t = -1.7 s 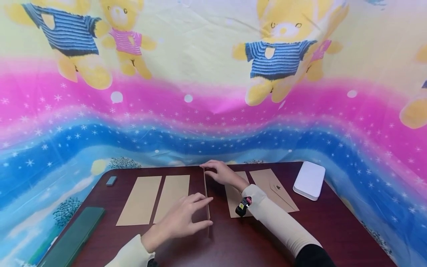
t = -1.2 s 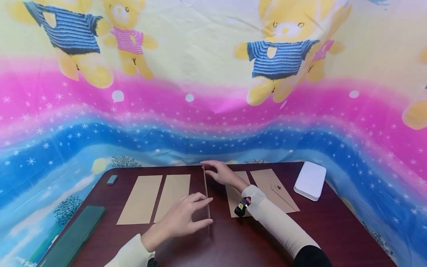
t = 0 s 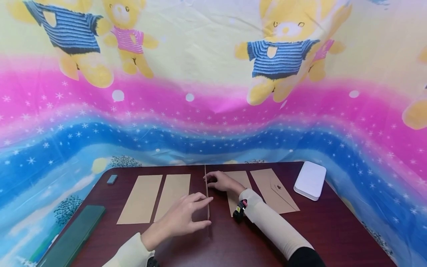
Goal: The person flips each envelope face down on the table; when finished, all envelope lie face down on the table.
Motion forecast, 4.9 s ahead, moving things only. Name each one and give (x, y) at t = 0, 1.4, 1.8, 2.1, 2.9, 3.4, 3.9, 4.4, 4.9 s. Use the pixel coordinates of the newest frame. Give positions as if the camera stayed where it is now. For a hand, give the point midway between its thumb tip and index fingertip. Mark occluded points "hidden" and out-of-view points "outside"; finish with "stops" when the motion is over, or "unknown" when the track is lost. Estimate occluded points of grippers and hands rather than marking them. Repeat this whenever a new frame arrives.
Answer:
left hand: (214, 211) (200, 215) (200, 214) (199, 214) (204, 213) (233, 214) stops
right hand: (207, 182) (219, 169) (219, 171) (217, 176) (221, 177) (245, 173) (246, 174) (250, 172) (247, 172)

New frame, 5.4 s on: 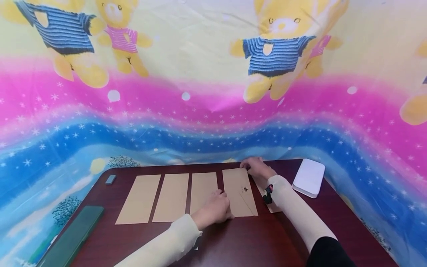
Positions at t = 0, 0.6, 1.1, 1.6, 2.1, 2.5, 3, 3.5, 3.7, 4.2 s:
left hand: (232, 217) (235, 213) (241, 206) (242, 206) (247, 193) (251, 198) (251, 198) (251, 199) (250, 199) (245, 196)
right hand: (247, 169) (244, 164) (236, 159) (236, 160) (237, 160) (237, 159) (236, 165) (237, 172) (237, 172) (241, 166)

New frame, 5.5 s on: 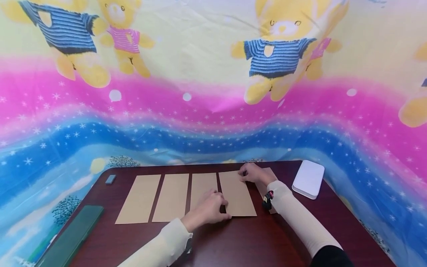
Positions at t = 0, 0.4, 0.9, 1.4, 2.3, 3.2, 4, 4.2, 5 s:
left hand: (231, 214) (230, 216) (264, 208) (272, 216) (268, 213) (268, 216) (266, 215) (266, 213) (269, 204)
right hand: (241, 177) (244, 176) (267, 169) (272, 171) (271, 173) (272, 168) (274, 167) (273, 166) (266, 160)

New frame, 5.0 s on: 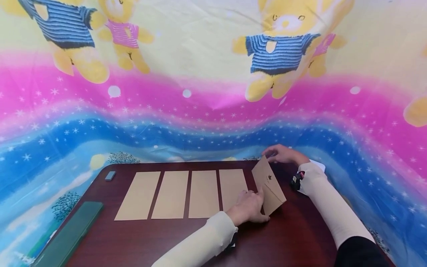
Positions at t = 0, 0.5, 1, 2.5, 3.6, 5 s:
left hand: (268, 203) (268, 203) (266, 192) (282, 204) (278, 195) (275, 195)
right hand: (266, 158) (261, 157) (258, 156) (264, 158) (262, 155) (259, 168)

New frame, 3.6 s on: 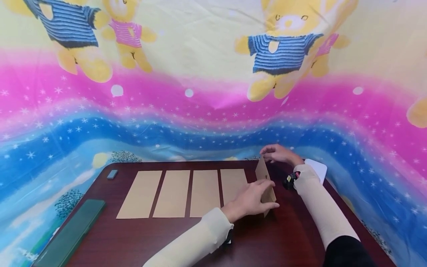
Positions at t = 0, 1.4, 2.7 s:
left hand: (280, 195) (276, 195) (266, 211)
right hand: (263, 155) (260, 168) (272, 168)

